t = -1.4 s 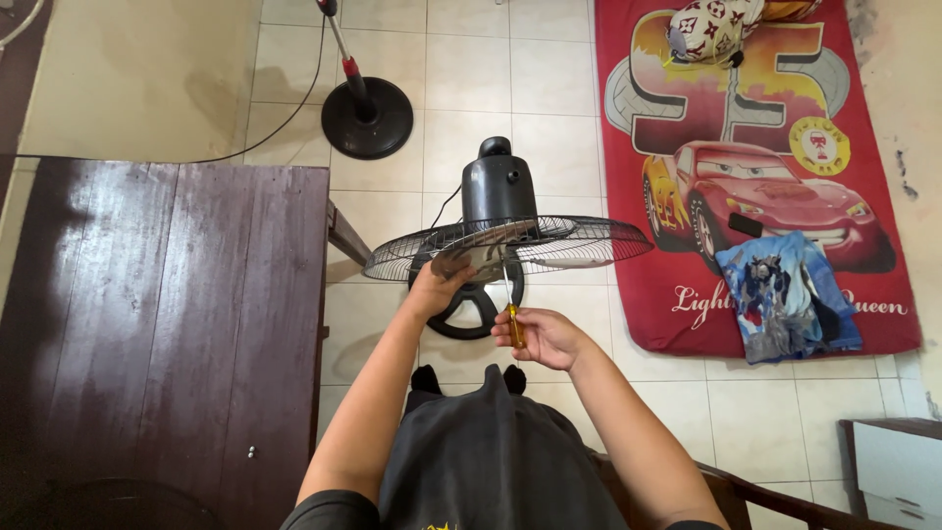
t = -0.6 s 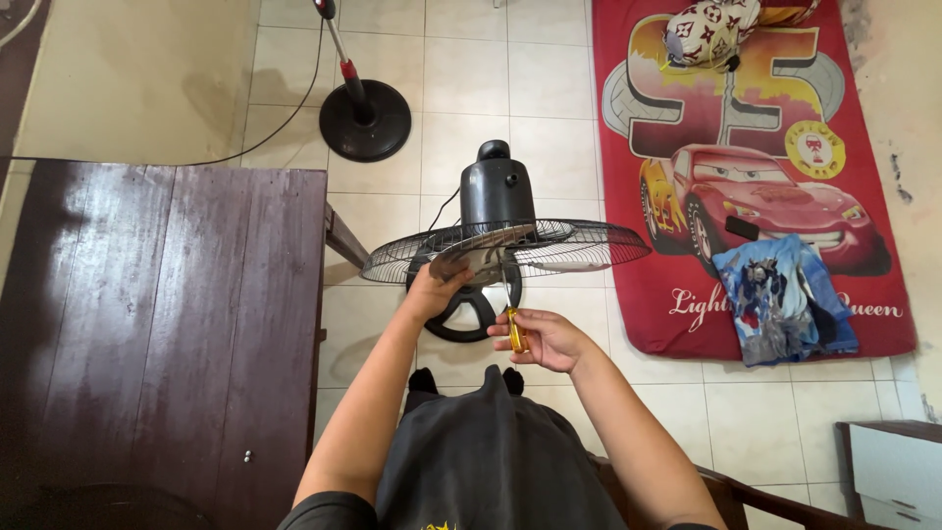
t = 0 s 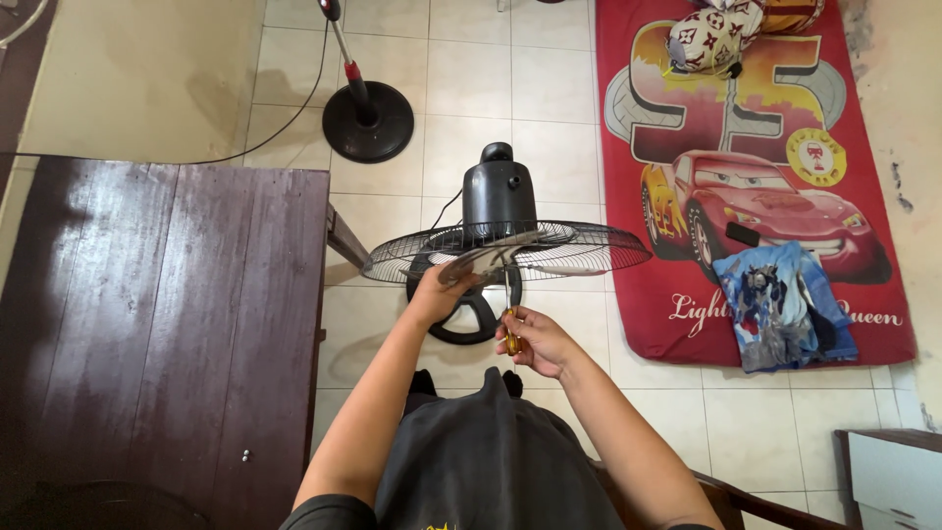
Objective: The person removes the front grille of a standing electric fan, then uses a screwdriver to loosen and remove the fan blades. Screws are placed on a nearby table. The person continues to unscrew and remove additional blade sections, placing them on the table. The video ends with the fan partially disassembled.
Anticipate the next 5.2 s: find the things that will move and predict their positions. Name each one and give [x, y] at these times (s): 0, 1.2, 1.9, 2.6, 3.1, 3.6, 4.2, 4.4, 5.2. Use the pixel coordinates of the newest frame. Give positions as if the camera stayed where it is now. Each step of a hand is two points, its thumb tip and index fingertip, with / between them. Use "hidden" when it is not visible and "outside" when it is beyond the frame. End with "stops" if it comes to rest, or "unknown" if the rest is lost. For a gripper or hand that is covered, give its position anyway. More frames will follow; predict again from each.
yellow-handled screwdriver: [511, 318] [515, 314] [519, 310] [517, 313] [523, 324] [508, 361] [458, 430] [438, 453] [248, 529]
crescent-shaped metal fan blade: [484, 256] [490, 259] [491, 254] [492, 259] [479, 279] [452, 293] [351, 398] [324, 428] outside
left hand: [476, 280]/[475, 269] [477, 275]/[477, 271] [473, 273]/[474, 265] [482, 277]/[483, 257] [470, 294]/[476, 281] [446, 326]/[445, 320] [384, 429]/[386, 421] [361, 454]/[367, 446] outside
right hand: [506, 310]/[499, 318] [511, 313]/[507, 315] [510, 310]/[509, 312] [512, 311]/[513, 315] [510, 319]/[513, 319] [489, 347]/[476, 318] [434, 431]/[400, 408] [417, 457]/[372, 440] outside

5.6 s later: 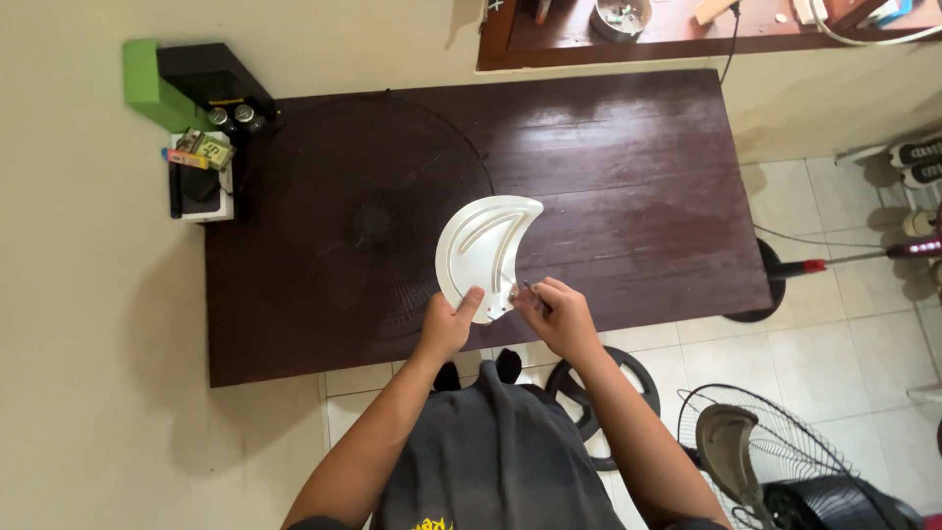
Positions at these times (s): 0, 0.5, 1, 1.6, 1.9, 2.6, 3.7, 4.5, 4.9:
yellow-handled screwdriver: [542, 309] [554, 262] [540, 252] [521, 240] [506, 235] [499, 232] [544, 248] [585, 210] [579, 189]
crescent-shaped metal fan blade: [480, 252] [501, 228] [486, 225] [459, 220] [456, 227] [457, 228] [486, 233] [536, 207] [532, 199]
small silver screw: hidden hidden [513, 265] [507, 261] [503, 258] [496, 251] hidden hidden hidden
left hand: [478, 291]/[483, 294] [501, 259]/[504, 258] [485, 249]/[486, 250] [455, 238]/[457, 249] [450, 243]/[451, 258] [452, 243]/[455, 253] [483, 253]/[483, 258] [510, 222]/[510, 204] [513, 207]/[512, 187]
right hand: [521, 303]/[526, 298] [522, 263]/[531, 269] [513, 252]/[515, 259] [496, 242]/[500, 236] [492, 235]/[491, 228] [484, 231]/[488, 225] [520, 230]/[514, 237] [557, 207]/[562, 200] [558, 187]/[560, 180]

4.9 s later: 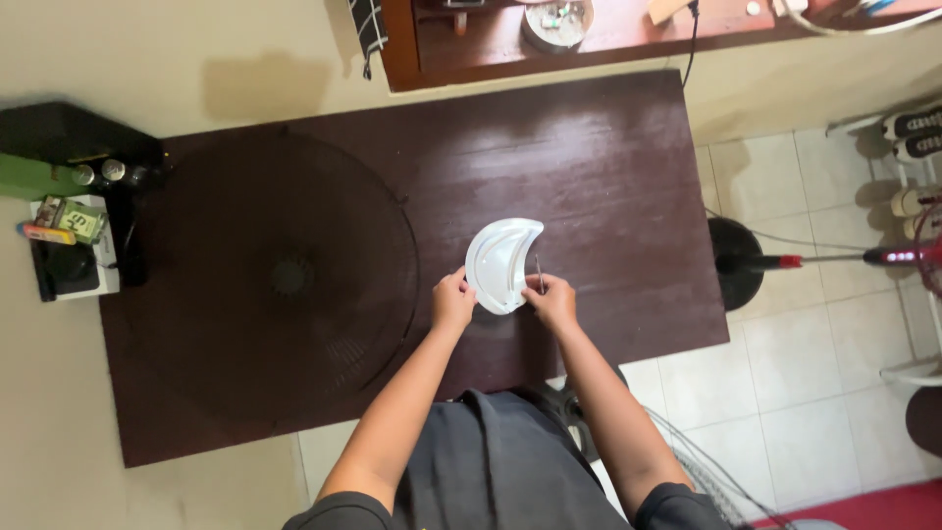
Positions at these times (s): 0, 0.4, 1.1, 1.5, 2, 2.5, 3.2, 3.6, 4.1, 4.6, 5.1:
yellow-handled screwdriver: [542, 286] [544, 292] [571, 459] outside outside outside outside outside outside outside outside
crescent-shaped metal fan blade: [667, 499] [667, 499] [667, 499] [667, 499] [667, 499] outside outside outside outside outside outside
left hand: [472, 289]/[472, 266] [476, 289]/[466, 269] [523, 399]/[519, 396] [570, 528]/[569, 521] outside outside outside outside outside outside outside
right hand: [518, 284]/[521, 272] [523, 284]/[529, 274] [570, 437]/[565, 425] outside outside outside outside outside outside outside outside

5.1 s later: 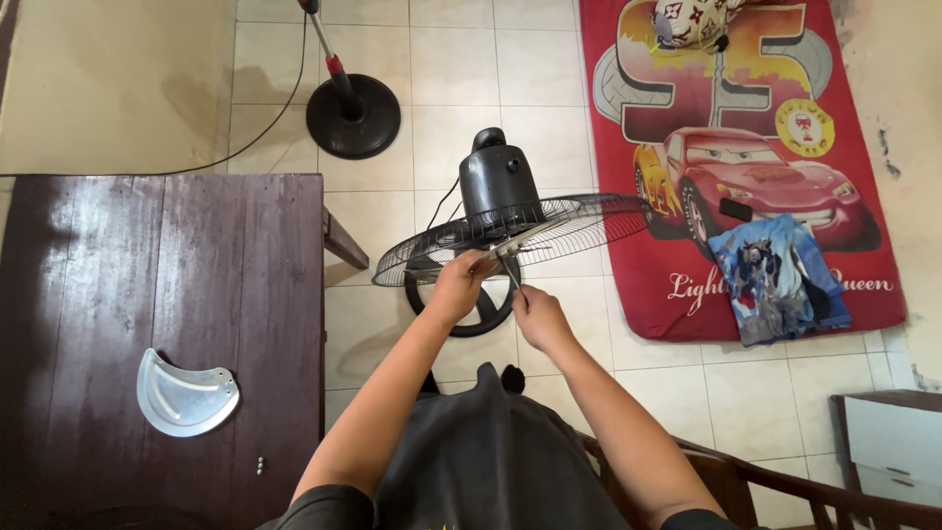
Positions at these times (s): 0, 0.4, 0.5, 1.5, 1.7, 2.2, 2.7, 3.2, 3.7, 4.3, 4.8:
yellow-handled screwdriver: [521, 296] [519, 300] [522, 309] [515, 315] [507, 314] stops
crescent-shaped metal fan blade: [514, 240] [515, 241] [513, 243] [507, 246] [502, 246] [501, 246] [504, 244] [503, 246] [500, 247] [491, 251] [490, 250]
left hand: [488, 267]/[490, 262] [484, 269]/[488, 263] [479, 273]/[485, 263] [480, 269]/[482, 267] [477, 270]/[480, 262] [473, 280]/[479, 264] [477, 279]/[482, 266] [475, 277]/[480, 264] [473, 275]/[479, 266] [471, 268]/[478, 263] [472, 268]/[478, 261]
right hand: [512, 288]/[512, 302] [511, 291]/[503, 312] [515, 297]/[502, 317] [508, 310]/[505, 316] [511, 311]/[493, 322] [507, 308]/[495, 317] [510, 312]/[500, 314] [510, 313]/[499, 318] [513, 310]/[495, 323] [510, 314]/[494, 328] [504, 309]/[493, 326]

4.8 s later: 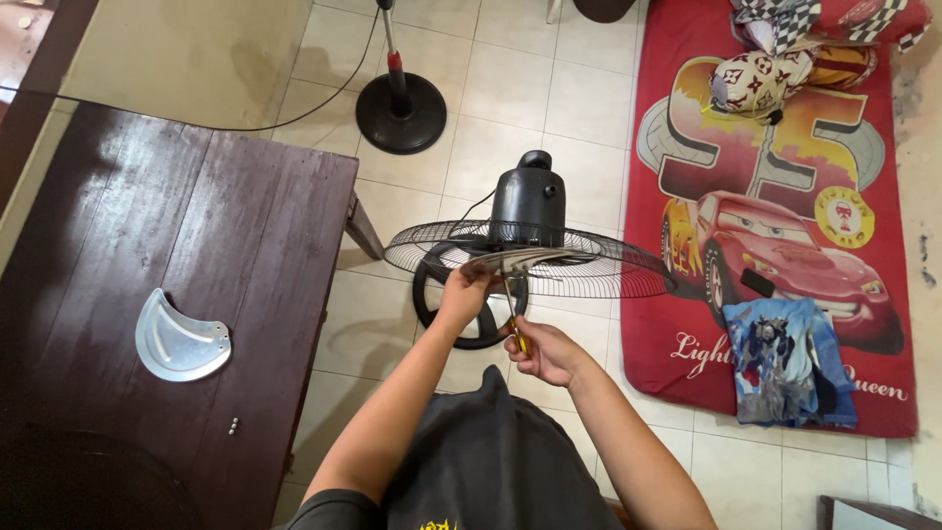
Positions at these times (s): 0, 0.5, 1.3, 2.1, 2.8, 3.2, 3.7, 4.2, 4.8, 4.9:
yellow-handled screwdriver: [515, 322] [507, 330] [512, 329] [532, 318] [528, 311] [464, 362] [342, 408] [225, 467] [155, 473] [148, 474]
crescent-shaped metal fan blade: [511, 258] [508, 259] [504, 260] [482, 264] [459, 259] stops
small silver screw: hidden hidden hidden hidden hidden [443, 347] [360, 381] [274, 432] [219, 432] [216, 432]
left hand: [490, 271]/[497, 266] [496, 274]/[500, 263] [498, 273]/[499, 264] [492, 281]/[487, 270] [483, 315]/[459, 288] [438, 364]/[411, 336] [330, 417]/[303, 394] [245, 462]/[231, 449] [225, 479]/[204, 467] [221, 481]/[199, 470]
right hand: [514, 315]/[500, 329] [505, 322]/[498, 328] [512, 317]/[500, 326] [515, 318]/[524, 316] [511, 313]/[509, 280] [442, 373]/[433, 365] [327, 425]/[318, 421] [214, 488]/[205, 484] [140, 491]/[135, 484] [133, 492]/[129, 485]

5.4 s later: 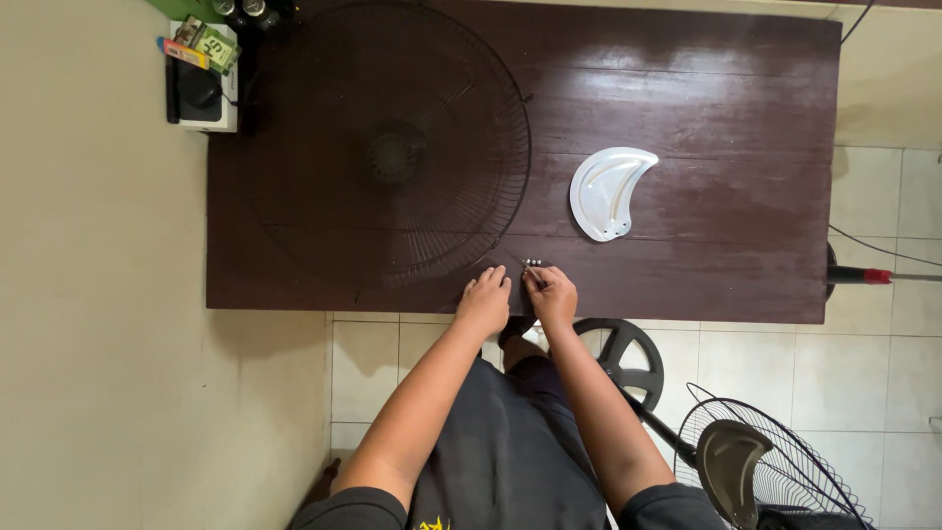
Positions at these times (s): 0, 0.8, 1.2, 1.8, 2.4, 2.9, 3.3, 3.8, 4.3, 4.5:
yellow-handled screwdriver: [536, 278] [632, 371] outside outside outside outside outside outside stops
crescent-shaped metal fan blade: [730, 467] [730, 467] [730, 467] [730, 467] [695, 463] [718, 518] outside outside outside outside
small silver screw: [527, 274] [506, 273] stops
left hand: [504, 304]/[507, 278] [546, 335]/[543, 323] [629, 475]/[639, 468] outside/[670, 526] outside/[705, 505] outside outside outside outside outside
right hand: [522, 267]/[527, 262] [609, 349]/[610, 347] [696, 510]/[696, 502] outside outside outside outside outside outside outside

